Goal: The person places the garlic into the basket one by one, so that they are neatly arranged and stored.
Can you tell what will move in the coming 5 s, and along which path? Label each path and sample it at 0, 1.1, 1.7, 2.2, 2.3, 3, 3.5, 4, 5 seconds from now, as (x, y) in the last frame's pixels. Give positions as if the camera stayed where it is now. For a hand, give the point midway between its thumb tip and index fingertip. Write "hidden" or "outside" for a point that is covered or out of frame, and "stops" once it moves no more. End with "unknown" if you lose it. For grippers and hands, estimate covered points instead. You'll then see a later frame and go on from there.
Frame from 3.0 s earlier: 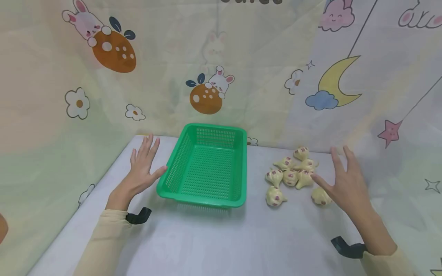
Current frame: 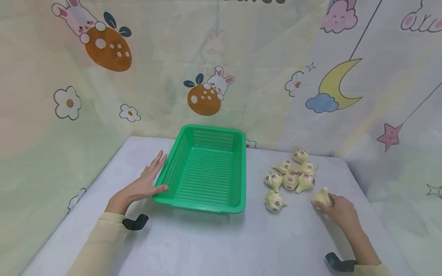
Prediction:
garlic bulb: (322, 199) (320, 199) (320, 199) (320, 199) (320, 199) (319, 193) (312, 187) (301, 182) (280, 176)
left hand: (169, 171) (180, 149) stops
right hand: (327, 200) (325, 200) (325, 200) (324, 199) (325, 199) (323, 194) (315, 189) (306, 183) (284, 181)

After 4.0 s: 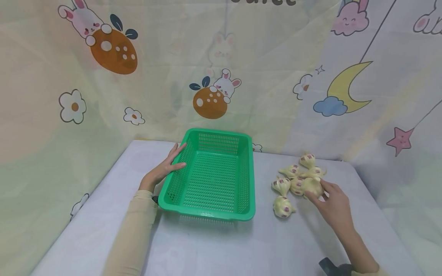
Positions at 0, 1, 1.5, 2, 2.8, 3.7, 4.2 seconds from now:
garlic bulb: (312, 187) (291, 181) (280, 180) (267, 173) (249, 161) (236, 158) (232, 156)
right hand: (317, 188) (294, 186) (283, 185) (270, 173) (252, 161) (238, 159) (234, 155)

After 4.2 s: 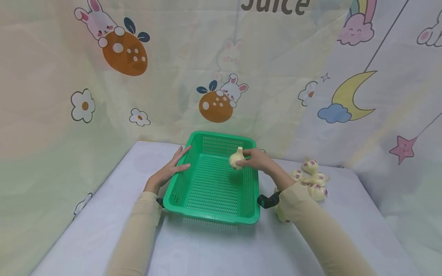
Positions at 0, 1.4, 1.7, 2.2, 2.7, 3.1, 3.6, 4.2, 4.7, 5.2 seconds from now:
garlic bulb: (237, 159) (220, 147) (217, 149) (214, 149) (210, 151) (208, 153) (207, 156) stops
right hand: (239, 158) (223, 146) (220, 148) (217, 148) (213, 151) (210, 153) stops

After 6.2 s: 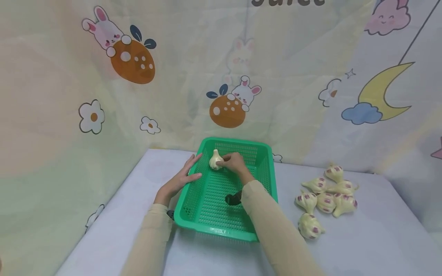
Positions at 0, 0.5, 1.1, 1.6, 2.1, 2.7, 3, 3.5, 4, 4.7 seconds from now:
right hand: (220, 162) (222, 158) (223, 147) (224, 146) (244, 152) (284, 168) (299, 178) (321, 205) (327, 222) (316, 221)

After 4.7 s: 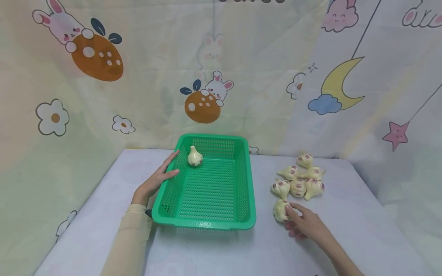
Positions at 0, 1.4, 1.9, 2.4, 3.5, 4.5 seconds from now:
garlic bulb: (282, 211) (280, 213) (279, 212) (276, 213) (266, 200) (258, 186)
right hand: (289, 206) (282, 212) (282, 210) (279, 213) (269, 202) (259, 190)

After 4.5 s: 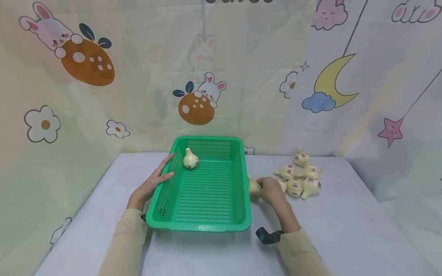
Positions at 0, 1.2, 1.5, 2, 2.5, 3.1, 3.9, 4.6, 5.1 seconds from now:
garlic bulb: (253, 187) (253, 181) (254, 179) (256, 175) (257, 171) (256, 170) (250, 169) (237, 158) (223, 151)
right hand: (255, 191) (254, 184) (256, 181) (260, 176) (262, 173) (260, 171) (254, 170) (240, 158) (226, 151)

